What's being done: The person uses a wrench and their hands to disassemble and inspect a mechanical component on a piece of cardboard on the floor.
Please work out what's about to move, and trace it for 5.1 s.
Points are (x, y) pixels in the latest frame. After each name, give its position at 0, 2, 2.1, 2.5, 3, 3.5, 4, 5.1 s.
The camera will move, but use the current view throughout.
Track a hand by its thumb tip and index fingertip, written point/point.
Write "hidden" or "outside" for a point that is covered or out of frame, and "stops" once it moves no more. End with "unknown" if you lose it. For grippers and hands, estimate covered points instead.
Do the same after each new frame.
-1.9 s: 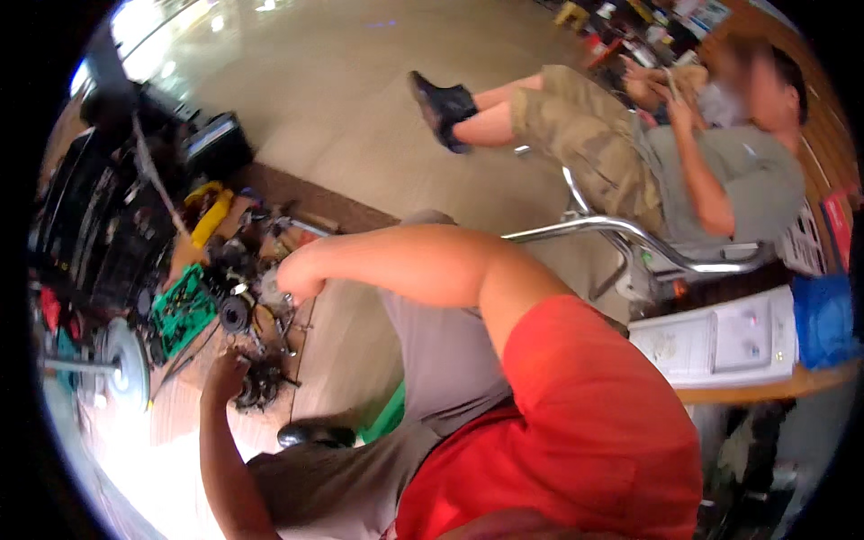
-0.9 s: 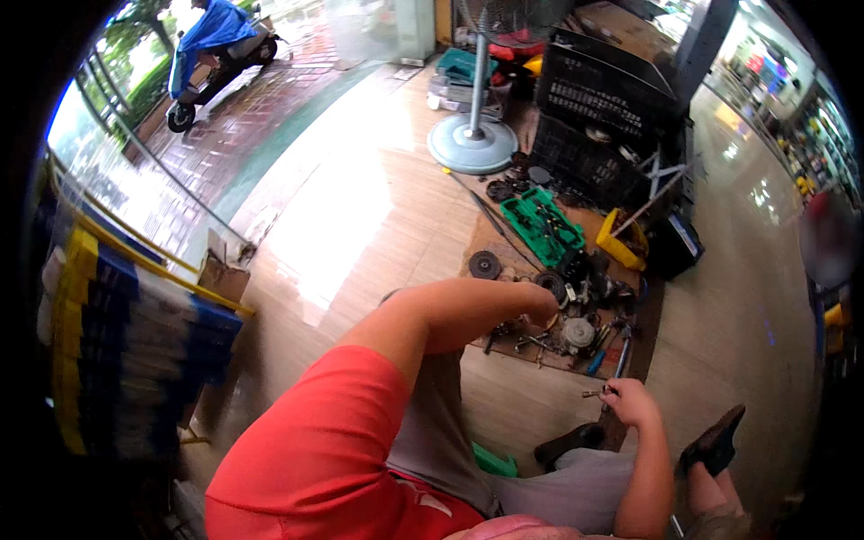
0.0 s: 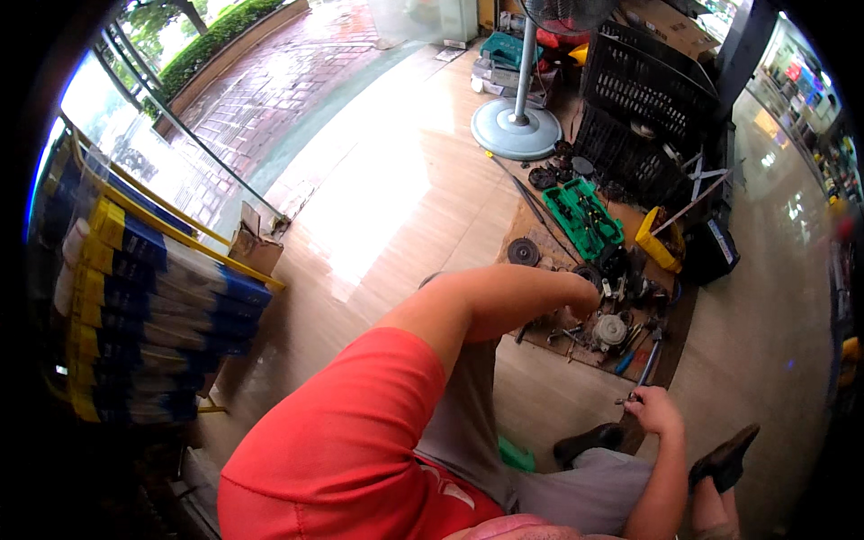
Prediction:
small metal socket wrench: (626, 400) (626, 399) (627, 398) (626, 398) (625, 399) (626, 397) (623, 395) (610, 380)
right hand: (629, 407)/(635, 405) (630, 408)/(639, 405) (630, 408)/(639, 405) (630, 409)/(637, 406) (629, 408)/(637, 405) (625, 405)/(632, 404) (620, 405)/(627, 405) (614, 397)/(620, 389)

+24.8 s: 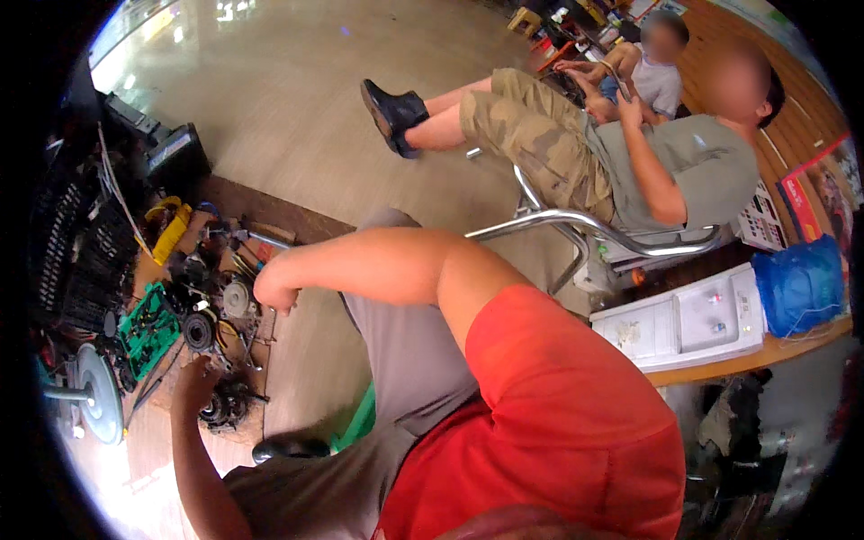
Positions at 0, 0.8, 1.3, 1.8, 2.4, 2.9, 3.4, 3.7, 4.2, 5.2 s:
small shiny metal part: (211, 367) (208, 366) (210, 365) (198, 362) (209, 351) (214, 355) (218, 352) (217, 354) (219, 351) (217, 346)
left hand: (214, 375)/(205, 360) (214, 372)/(206, 358) (215, 374)/(207, 358) (206, 369)/(198, 354) (215, 360)/(209, 344) (219, 362)/(213, 346) (221, 362)/(216, 344) (221, 362)/(216, 346) (224, 360)/(218, 342) (232, 358)/(222, 345)
right hand: (286, 313)/(286, 301) (289, 312)/(286, 300) (290, 312)/(286, 300) (295, 316)/(294, 304) (300, 311)/(299, 299) (297, 311)/(296, 301) (297, 311)/(298, 299) (296, 311)/(295, 298) (300, 311)/(300, 297) (278, 331)/(278, 315)

